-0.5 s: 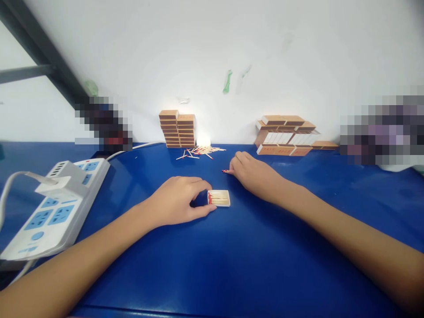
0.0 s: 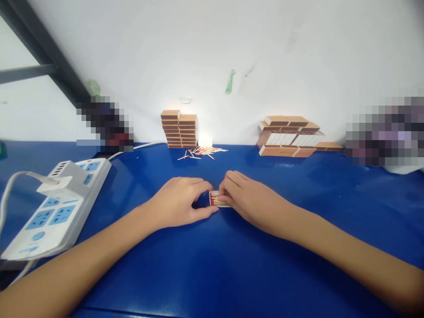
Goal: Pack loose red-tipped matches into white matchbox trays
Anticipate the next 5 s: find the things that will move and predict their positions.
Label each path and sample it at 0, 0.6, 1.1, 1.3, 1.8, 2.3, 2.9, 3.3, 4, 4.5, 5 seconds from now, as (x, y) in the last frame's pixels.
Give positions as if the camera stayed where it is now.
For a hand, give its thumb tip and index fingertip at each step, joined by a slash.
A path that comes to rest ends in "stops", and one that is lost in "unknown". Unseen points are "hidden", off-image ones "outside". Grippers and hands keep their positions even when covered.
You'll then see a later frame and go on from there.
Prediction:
white matchbox tray: (218, 199) (219, 197) (220, 201) (219, 201) (219, 202) (219, 201) (215, 192) (215, 194) (216, 195) (210, 186) (210, 186)
red-tipped match: (195, 157) (195, 157) hidden hidden hidden (180, 155) (207, 185) hidden hidden hidden hidden
red-tipped match: hidden hidden hidden hidden hidden hidden hidden hidden (205, 155) (206, 178) (208, 181)
left hand: (215, 208)/(210, 198) (215, 207)/(208, 198) (215, 210)/(209, 200) (215, 211)/(206, 202) (215, 212)/(208, 201) (215, 211)/(209, 200) (212, 200)/(205, 192) (213, 202)/(206, 194) (212, 203)/(207, 195) (208, 193)/(203, 186) (209, 194)/(203, 187)
right hand: (221, 195)/(224, 198) (222, 190)/(221, 194) (191, 159)/(194, 160) (188, 155)/(191, 158) (181, 157)/(178, 156) (187, 154)/(187, 156) (213, 180)/(212, 184) (205, 156)/(213, 161) (206, 156)/(209, 159) (211, 176)/(213, 182) (214, 176)/(215, 180)

